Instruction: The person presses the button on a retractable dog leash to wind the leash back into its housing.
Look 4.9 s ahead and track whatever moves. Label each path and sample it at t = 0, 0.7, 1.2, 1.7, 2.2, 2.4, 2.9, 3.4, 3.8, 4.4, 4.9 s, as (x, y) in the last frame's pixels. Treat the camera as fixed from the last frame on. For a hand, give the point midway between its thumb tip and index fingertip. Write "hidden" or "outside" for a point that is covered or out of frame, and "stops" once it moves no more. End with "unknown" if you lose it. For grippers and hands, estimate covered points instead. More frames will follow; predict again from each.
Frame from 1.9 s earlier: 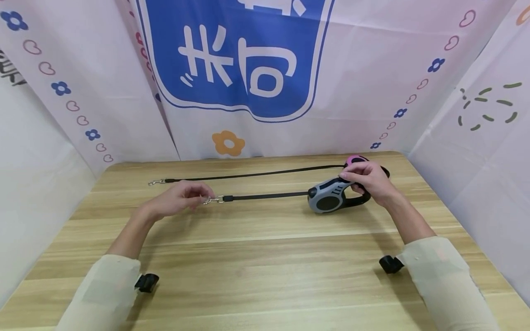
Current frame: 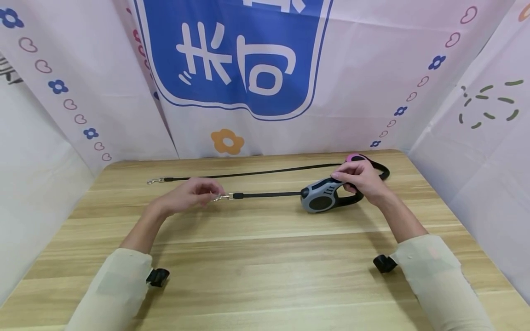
gray retractable dog leash: (324, 196) (321, 195) (319, 196) (318, 196) (316, 196) (315, 196) (313, 195) (312, 195) (310, 195) (307, 195) (305, 196)
left hand: (213, 196) (220, 194) (222, 194) (225, 194) (226, 195) (227, 195) (229, 194) (231, 194) (233, 193) (235, 193) (238, 194)
right hand: (326, 176) (323, 176) (322, 177) (320, 177) (319, 178) (317, 177) (315, 177) (313, 177) (312, 176) (309, 178) (306, 178)

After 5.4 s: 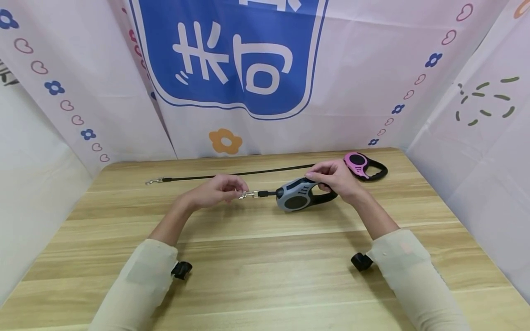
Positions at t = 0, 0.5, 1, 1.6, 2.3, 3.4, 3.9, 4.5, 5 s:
gray retractable dog leash: (300, 195) (299, 195) (298, 195) (298, 194) (299, 193) (295, 197) (292, 197) (292, 200) (292, 207)
left hand: (238, 194) (241, 195) (243, 195) (244, 194) (245, 193) (239, 197) (230, 198) (223, 199) (219, 199)
right hand: (301, 177) (300, 177) (299, 177) (298, 176) (300, 174) (298, 179) (295, 181) (294, 185) (296, 205)

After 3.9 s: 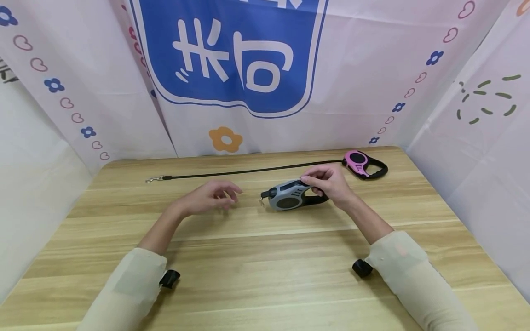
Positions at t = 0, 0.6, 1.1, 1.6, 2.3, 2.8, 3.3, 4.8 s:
gray retractable dog leash: (292, 196) (292, 198) (292, 205) (290, 212) (290, 221) (289, 230) (288, 235) (288, 235)
left hand: (230, 197) (223, 197) (219, 197) (219, 197) (215, 197) (215, 194) (211, 194) (174, 178)
right hand: (295, 180) (294, 183) (296, 203) (288, 219) (288, 228) (286, 237) (285, 244) (317, 193)

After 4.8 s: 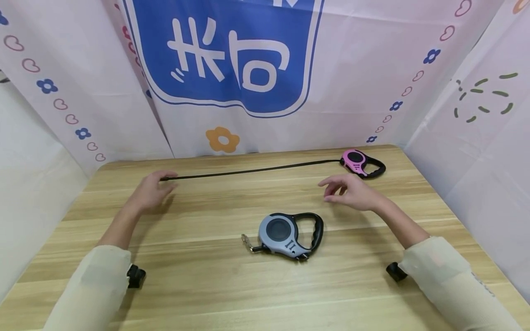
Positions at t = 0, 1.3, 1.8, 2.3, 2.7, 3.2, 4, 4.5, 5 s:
left hand: (171, 180) (157, 179) (154, 181) (150, 188) (152, 189) (153, 193) (149, 191) (147, 187) (145, 182)
right hand: (315, 193) (351, 173) (357, 169) (357, 172) (356, 173) (356, 174) (357, 169) (361, 159) (367, 154)

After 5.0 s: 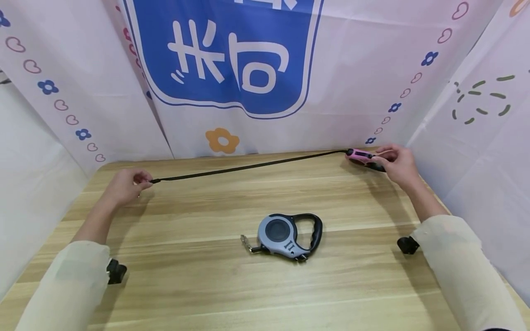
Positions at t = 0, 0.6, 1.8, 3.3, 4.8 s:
pink retractable dog leash: (362, 157) (357, 163) (366, 167) (378, 171) (377, 172)
left hand: (145, 183) (143, 183) (133, 185) (132, 175) (139, 174)
right hand: (366, 155) (363, 152) (371, 150) (384, 154) (384, 158)

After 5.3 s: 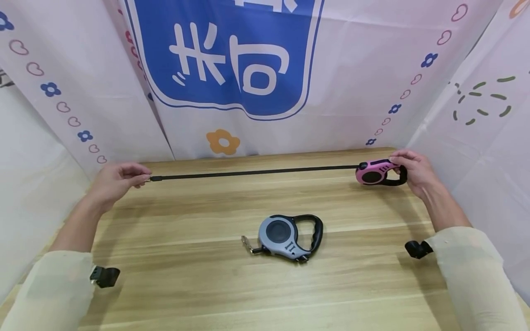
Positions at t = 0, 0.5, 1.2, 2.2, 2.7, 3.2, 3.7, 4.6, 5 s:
pink retractable dog leash: (376, 173) (373, 174) (372, 174) (365, 174) (361, 174) (359, 174) (356, 175) (349, 174) (344, 174)
left hand: (145, 175) (146, 177) (151, 183) (158, 181) (159, 181) (162, 181) (163, 181) stops
right hand: (382, 157) (377, 158) (375, 157) (369, 157) (364, 157) (360, 158) (358, 158) (350, 158) (345, 158)

